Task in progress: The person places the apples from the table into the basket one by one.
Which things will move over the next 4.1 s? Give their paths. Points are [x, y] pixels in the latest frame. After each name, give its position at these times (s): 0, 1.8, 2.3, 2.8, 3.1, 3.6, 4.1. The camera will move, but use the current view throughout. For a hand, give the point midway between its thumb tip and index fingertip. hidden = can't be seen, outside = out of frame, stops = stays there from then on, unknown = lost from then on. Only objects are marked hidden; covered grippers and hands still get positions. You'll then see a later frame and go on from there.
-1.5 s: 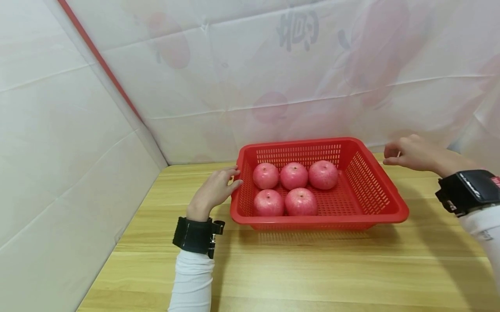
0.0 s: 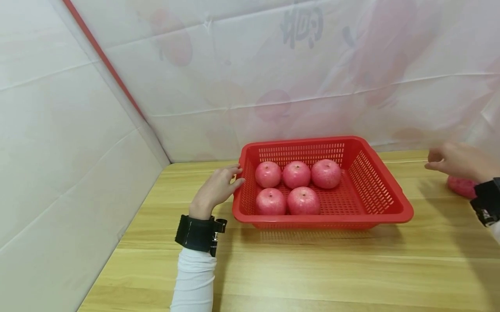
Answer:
mottled pink apple: [463, 185] [463, 185] [461, 184] [459, 183] [450, 165] [431, 151] [417, 148]

